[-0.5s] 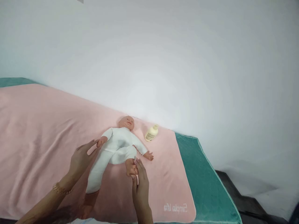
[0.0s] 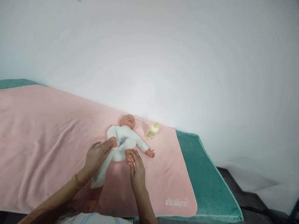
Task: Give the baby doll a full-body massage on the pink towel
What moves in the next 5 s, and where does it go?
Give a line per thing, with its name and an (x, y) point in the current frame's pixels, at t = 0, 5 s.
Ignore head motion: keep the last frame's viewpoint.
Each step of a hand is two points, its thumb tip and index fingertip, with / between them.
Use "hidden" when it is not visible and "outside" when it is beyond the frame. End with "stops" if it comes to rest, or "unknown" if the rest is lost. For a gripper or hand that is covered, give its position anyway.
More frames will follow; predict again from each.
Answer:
baby doll in white bodysuit: (121, 141) (130, 146)
left hand: (111, 146)/(113, 144) (130, 139)/(130, 129)

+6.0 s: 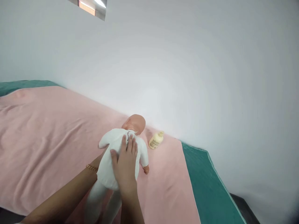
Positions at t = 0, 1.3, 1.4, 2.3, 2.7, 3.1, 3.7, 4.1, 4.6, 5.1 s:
baby doll in white bodysuit: (121, 156) (123, 148) stops
left hand: (117, 151)/(131, 137) (112, 131)/(117, 133) unknown
right hand: (114, 150)/(125, 135) (110, 154)/(118, 143) (114, 155)/(119, 145) (121, 173)/(123, 165) (126, 162)/(121, 162) (126, 162)/(121, 160) (125, 158)/(121, 157) (125, 158)/(122, 154) (126, 155)/(125, 150) (133, 146)/(129, 144)

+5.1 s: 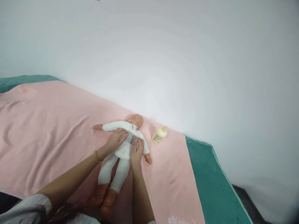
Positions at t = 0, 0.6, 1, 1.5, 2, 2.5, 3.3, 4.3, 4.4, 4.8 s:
left hand: (127, 135)/(128, 136) (130, 132)/(129, 135) (130, 133)/(131, 133) (129, 134)/(131, 131) (126, 137)/(129, 135) (120, 152)/(122, 154) (120, 151)/(122, 152) (120, 144)/(123, 144) (120, 144)/(123, 144) (123, 139)/(123, 143)
right hand: (136, 141)/(132, 139) (132, 134)/(129, 136) (132, 134)/(130, 132) (131, 135)/(131, 130) (133, 140)/(132, 135) (127, 159)/(122, 155) (129, 155)/(124, 152) (131, 149)/(128, 145) (131, 149)/(129, 144) (132, 146)/(128, 144)

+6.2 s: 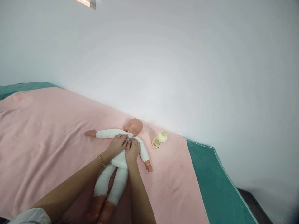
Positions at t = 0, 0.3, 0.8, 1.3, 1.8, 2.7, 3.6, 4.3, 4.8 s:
left hand: (127, 140)/(129, 139) (126, 140)/(129, 136) (123, 144)/(126, 140) (118, 160)/(119, 165) (117, 158)/(120, 160) (121, 157)/(123, 155) (122, 155)/(124, 151) (127, 139)/(127, 141) (126, 140)/(128, 141)
right hand: (130, 141)/(128, 139) (129, 141)/(130, 136) (134, 150)/(133, 144) (126, 163)/(121, 165) (127, 163)/(123, 159) (128, 159)/(124, 156) (128, 157)/(126, 152) (130, 142)/(128, 140) (129, 141)/(128, 138)

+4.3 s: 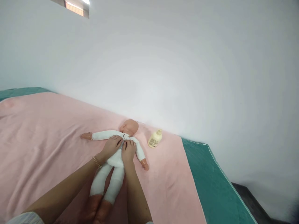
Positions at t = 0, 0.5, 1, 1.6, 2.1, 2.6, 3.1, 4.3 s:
left hand: (122, 140)/(123, 142) (122, 140)/(124, 141) (122, 140)/(124, 140) (114, 152)/(117, 152) (114, 155)/(115, 160) (114, 155)/(117, 156) (111, 156)/(117, 152) (118, 144)/(120, 145)
right hand: (125, 142)/(123, 141) (125, 142)/(124, 139) (125, 142)/(125, 137) (128, 159)/(123, 155) (124, 158)/(117, 161) (123, 159)/(118, 158) (123, 160)/(121, 154) (129, 150)/(126, 147)

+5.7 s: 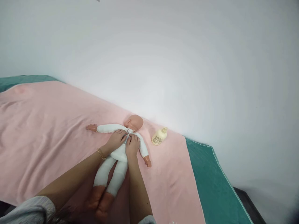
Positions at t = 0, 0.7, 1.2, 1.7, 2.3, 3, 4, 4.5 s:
left hand: (127, 135)/(128, 136) (126, 135)/(128, 134) (115, 151)/(119, 153) (117, 151)/(119, 154) (117, 151)/(121, 151) (118, 151)/(122, 147) (125, 134)/(127, 135) (127, 135)/(128, 136)
right hand: (130, 137)/(128, 135) (130, 137)/(129, 132) (128, 158)/(123, 156) (127, 156)/(121, 157) (127, 155)/(122, 153) (127, 155)/(124, 150) (135, 137)/(131, 136) (131, 137)/(128, 136)

